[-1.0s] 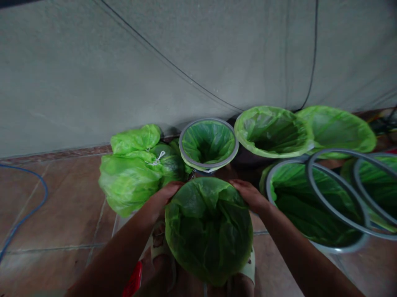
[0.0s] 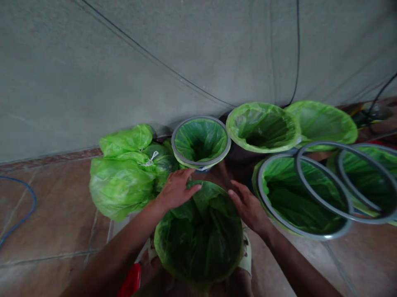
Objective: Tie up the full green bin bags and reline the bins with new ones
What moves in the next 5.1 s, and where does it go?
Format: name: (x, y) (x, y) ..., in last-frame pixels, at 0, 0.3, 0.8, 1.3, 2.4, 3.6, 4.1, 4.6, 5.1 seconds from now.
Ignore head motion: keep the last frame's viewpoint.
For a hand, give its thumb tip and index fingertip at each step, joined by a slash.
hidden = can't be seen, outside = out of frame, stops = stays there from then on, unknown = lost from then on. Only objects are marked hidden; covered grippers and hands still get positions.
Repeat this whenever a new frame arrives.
bin lined with a green bag: (199, 233) (200, 233) (204, 227) (206, 227) (198, 220) (200, 223) (203, 226) (202, 222) (205, 223)
left hand: (199, 188)/(196, 173) (208, 187)/(203, 185) (196, 188)/(197, 170) unknown
right hand: (230, 194)/(230, 183) (217, 192)/(215, 187) (232, 204)/(232, 188) (215, 176)/(209, 176) (231, 195)/(235, 181) (229, 199)/(237, 184) (212, 184)/(207, 179) (234, 204)/(237, 191) (211, 174)/(209, 173)

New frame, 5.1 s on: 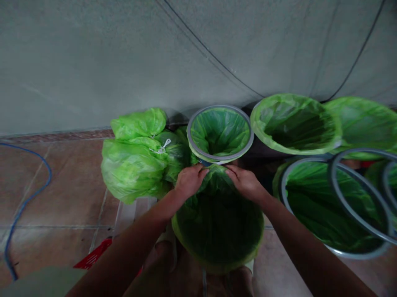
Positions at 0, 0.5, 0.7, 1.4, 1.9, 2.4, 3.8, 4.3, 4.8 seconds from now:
bin lined with a green bag: (218, 219) (215, 223) (216, 216) (217, 219) (211, 225) stops
grey plastic bin ring: (369, 196) (369, 196) (369, 196) (369, 196) (369, 196) (369, 196) hidden (232, 215) (209, 217)
left hand: (207, 170)/(204, 172) (195, 184)/(196, 169) (198, 185)/(193, 161) (201, 176)/(202, 173) (201, 191)/(198, 161) (200, 169)/(198, 181) (156, 232)/(152, 221) (174, 236)/(180, 215) (171, 256)/(167, 244)
right hand: (228, 170)/(224, 167) (238, 184)/(234, 179) (249, 198)/(251, 189) (231, 176)/(226, 172) (241, 200)/(245, 187) (217, 175)/(213, 175) unknown

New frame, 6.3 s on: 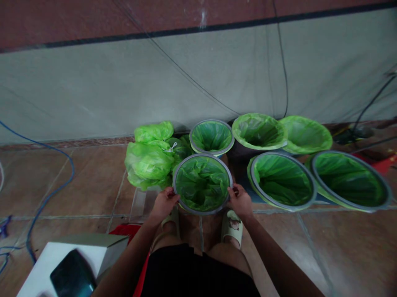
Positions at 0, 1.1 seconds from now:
right hand: (230, 188)/(230, 186) (229, 200)/(228, 195)

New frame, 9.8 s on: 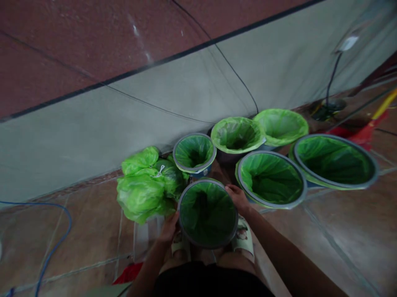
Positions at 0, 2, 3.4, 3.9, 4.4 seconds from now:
right hand: (225, 186)/(225, 187) (235, 214)/(232, 212) (216, 260)/(215, 253) (210, 259)/(212, 253) (229, 214)/(233, 204)

